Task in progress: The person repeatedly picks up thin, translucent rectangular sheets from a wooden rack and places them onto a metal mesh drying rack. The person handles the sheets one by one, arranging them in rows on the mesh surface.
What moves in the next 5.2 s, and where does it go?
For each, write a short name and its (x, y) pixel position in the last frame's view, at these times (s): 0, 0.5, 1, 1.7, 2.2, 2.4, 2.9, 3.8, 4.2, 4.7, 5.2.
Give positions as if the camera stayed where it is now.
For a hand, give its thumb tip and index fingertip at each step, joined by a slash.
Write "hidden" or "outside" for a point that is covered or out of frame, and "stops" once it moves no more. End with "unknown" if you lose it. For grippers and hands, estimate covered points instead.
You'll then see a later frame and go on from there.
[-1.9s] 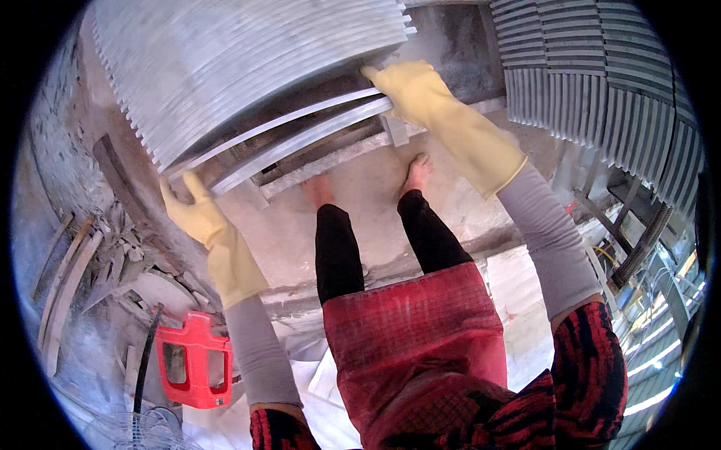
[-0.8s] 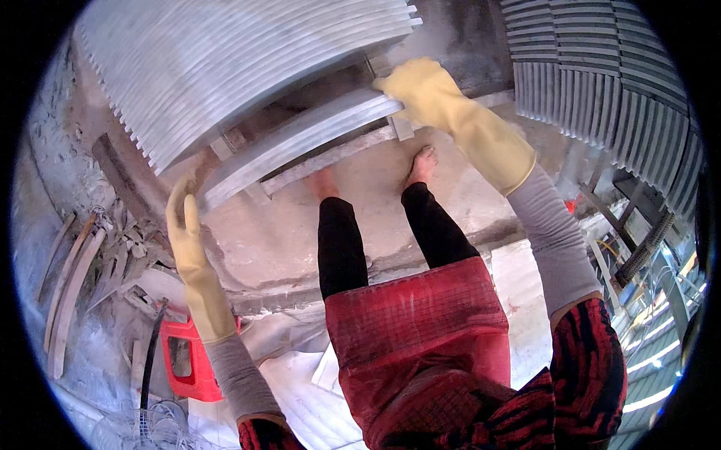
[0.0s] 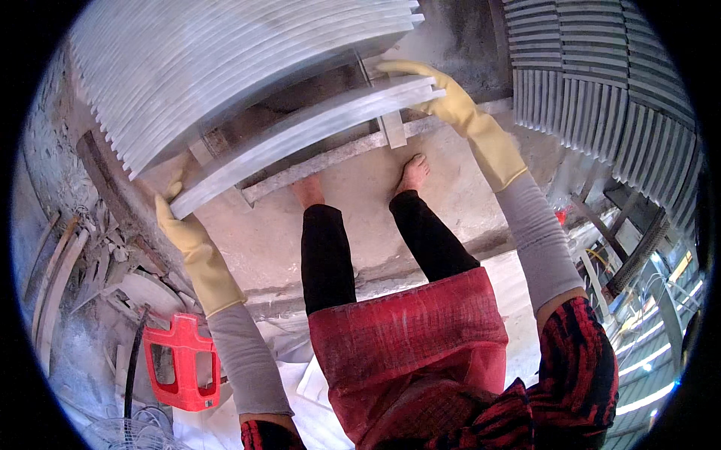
white marble tile: (304, 135) (362, 183) (412, 231) (409, 230) (457, 247) (523, 285) (585, 314) (632, 285) (668, 235) (671, 223) (666, 211)
white marble tile: (302, 128) (366, 197) (422, 280) (419, 279) (463, 294) (504, 332) (559, 348) (606, 319) (654, 261) (658, 246) (653, 236)
white marble tile: (300, 121) (354, 145) (420, 179) hidden hidden hidden hidden hidden hidden hidden hidden
left hand: (157, 197)/(176, 186) (204, 188)/(222, 195) (247, 169)/(247, 195) (275, 178)/(265, 200) (332, 184)/(297, 209) (482, 229)/(390, 230) (619, 257)/(576, 255) (653, 205)/(619, 202) (671, 208)/(649, 199) (670, 209)/(648, 196) (680, 219)/(656, 205)
right hand: (403, 106)/(392, 67) (467, 162)/(455, 144) (511, 229)/(501, 217) (490, 213)/(476, 206) (535, 229)/(518, 221) (577, 276)/(561, 263) (606, 321)/(595, 312) (663, 298)/(652, 289) (692, 240)/(683, 230) (694, 220)/(690, 209) (672, 271)/(662, 266)

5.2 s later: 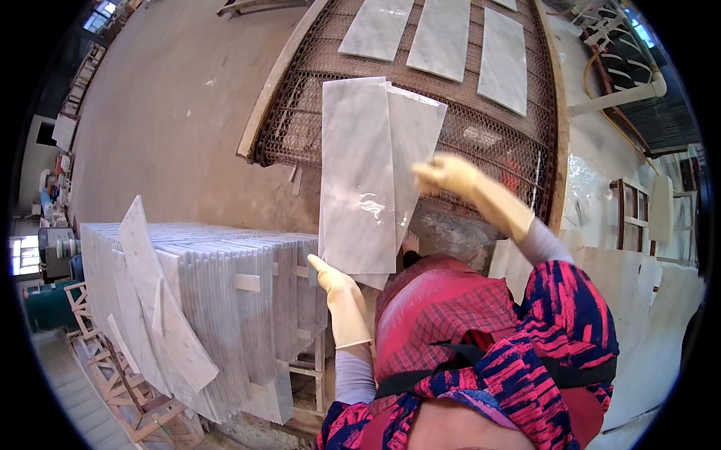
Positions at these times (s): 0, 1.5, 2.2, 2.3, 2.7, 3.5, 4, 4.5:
white marble tile: (357, 174) (352, 170) (356, 168) (356, 166) (372, 166) (490, 193) (471, 185) (470, 187)
white marble tile: (406, 169) (392, 156) (399, 150) (398, 148) (388, 140) (377, 156) stops
white marble tile: hidden (332, 199) (331, 200) (330, 196) (328, 172) (337, 129) stops
left hand: (309, 253)/(330, 250) (320, 226)/(334, 222) (310, 221)/(327, 219) (310, 221)/(327, 219) (307, 219)/(327, 210) (308, 211)/(326, 205) (312, 210)/(334, 204) (314, 205)/(333, 198)
right hand: (412, 165)/(418, 176) (400, 218)/(407, 233) (388, 219)/(392, 227) (385, 221)/(388, 227) (408, 207)/(399, 203) (498, 251)/(488, 245) (470, 250)/(463, 242) (467, 251)/(459, 244)

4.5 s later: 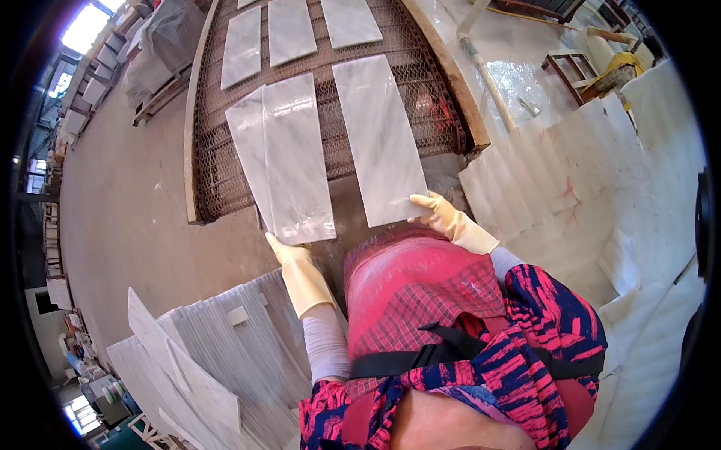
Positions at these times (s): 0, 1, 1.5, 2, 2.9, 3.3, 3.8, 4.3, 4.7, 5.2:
white marble tile: (380, 137) (370, 122) stops
white marble tile: (299, 157) (299, 155) (292, 154) (284, 160) (306, 144) (304, 150) (307, 143) (307, 140) (306, 138) (300, 133)
white marble tile: (252, 161) (257, 160) (252, 163) (240, 176) (249, 169) (245, 166) (239, 162) stops
left hand: (265, 232)/(279, 217) (269, 231)/(288, 209) (268, 226)/(281, 211) (228, 237)/(236, 228) (235, 235)/(246, 227) unknown
right hand: (414, 196)/(405, 194) (428, 163)/(421, 158) (310, 202)/(314, 209) (313, 193)/(318, 203) (329, 179)/(331, 187) (329, 196)/(328, 203) (330, 193)/(327, 195) (332, 186)/(331, 187) (338, 190)/(345, 184) (428, 150)/(423, 148)

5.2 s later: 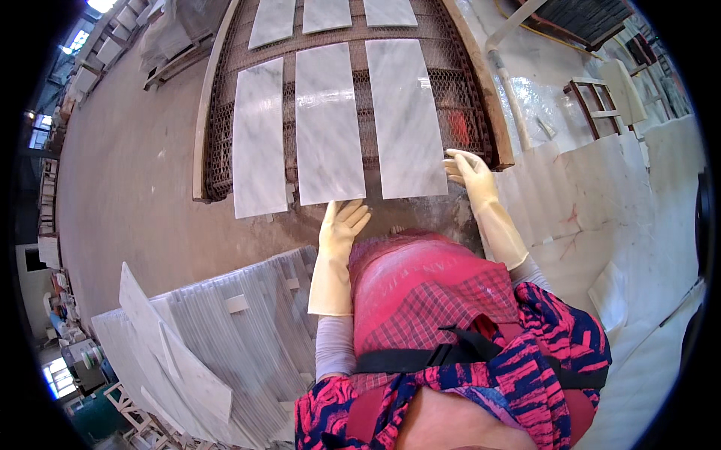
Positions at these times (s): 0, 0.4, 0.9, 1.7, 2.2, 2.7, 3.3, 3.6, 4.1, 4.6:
left hand: (333, 202)/(347, 196) (378, 184)/(387, 184) (379, 184)/(386, 183) (249, 209)/(262, 203) (246, 193)/(259, 192) (248, 194)/(262, 190) (241, 200)/(254, 192) (282, 241)/(289, 231) (379, 319)/(391, 320) (386, 319)/(403, 316)
right hand: (456, 156)/(449, 153) (433, 166)/(430, 173) (434, 165)/(429, 176) (467, 215)/(464, 221) (467, 213)/(464, 220) (444, 201)/(443, 208) (459, 205)/(457, 212) (453, 213)/(452, 219) (428, 212)/(429, 216) (413, 223)/(414, 225)

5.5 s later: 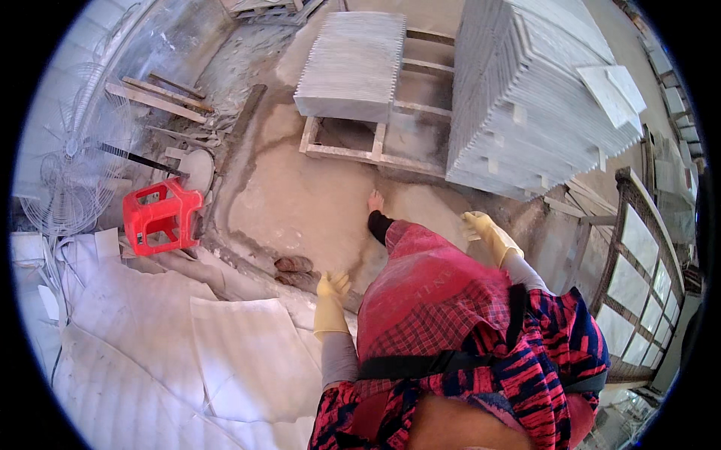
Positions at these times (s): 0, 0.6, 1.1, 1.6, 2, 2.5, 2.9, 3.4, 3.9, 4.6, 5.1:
left hand: (321, 268)/(333, 265) (299, 184)/(305, 187) (299, 163)/(305, 171) (296, 107)/(288, 110) (298, 95)/(292, 102) stops
right hand: (465, 212)/(462, 216) (408, 173)/(407, 180) (400, 171)/(397, 179) (393, 122)/(399, 133) (389, 102)/(403, 114) (389, 100)/(403, 112) (389, 99)/(403, 111) (389, 99)/(397, 112) stops

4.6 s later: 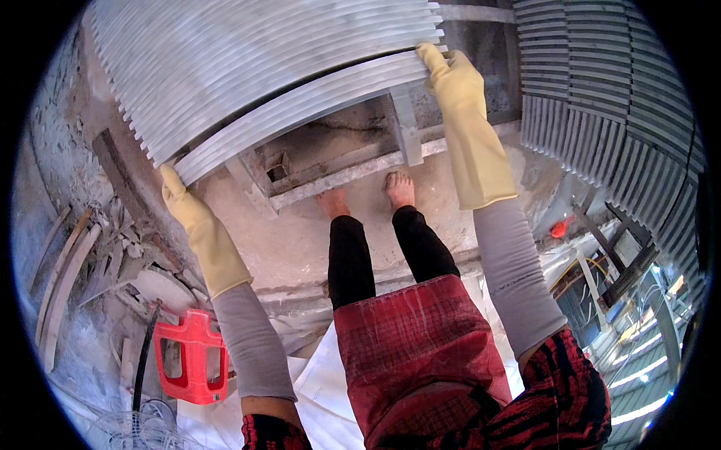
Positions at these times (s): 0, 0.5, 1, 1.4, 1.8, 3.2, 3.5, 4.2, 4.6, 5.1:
bunch of white marble tiles: (302, 107) (298, 107) (297, 110) (306, 124) (319, 135) (405, 358) (415, 399) (535, 403) (565, 383) (606, 343)
left hand: (163, 166)/(177, 160) (165, 162)/(174, 165) (165, 162)/(174, 165) (173, 180)/(190, 171) (176, 190)/(193, 180) (260, 359)/(275, 345) (271, 417)/(276, 386) outside/(513, 429) (614, 398)/(596, 376) (657, 318)/(645, 304)
right hand: (419, 48)/(439, 64) (421, 47)/(438, 62) (421, 46)/(439, 61) (428, 58)/(441, 70) (430, 120)/(435, 83) (513, 320)/(507, 297) (526, 355)/(515, 334) (564, 384)/(555, 365) (568, 369)/(560, 356) (596, 347)/(587, 338)

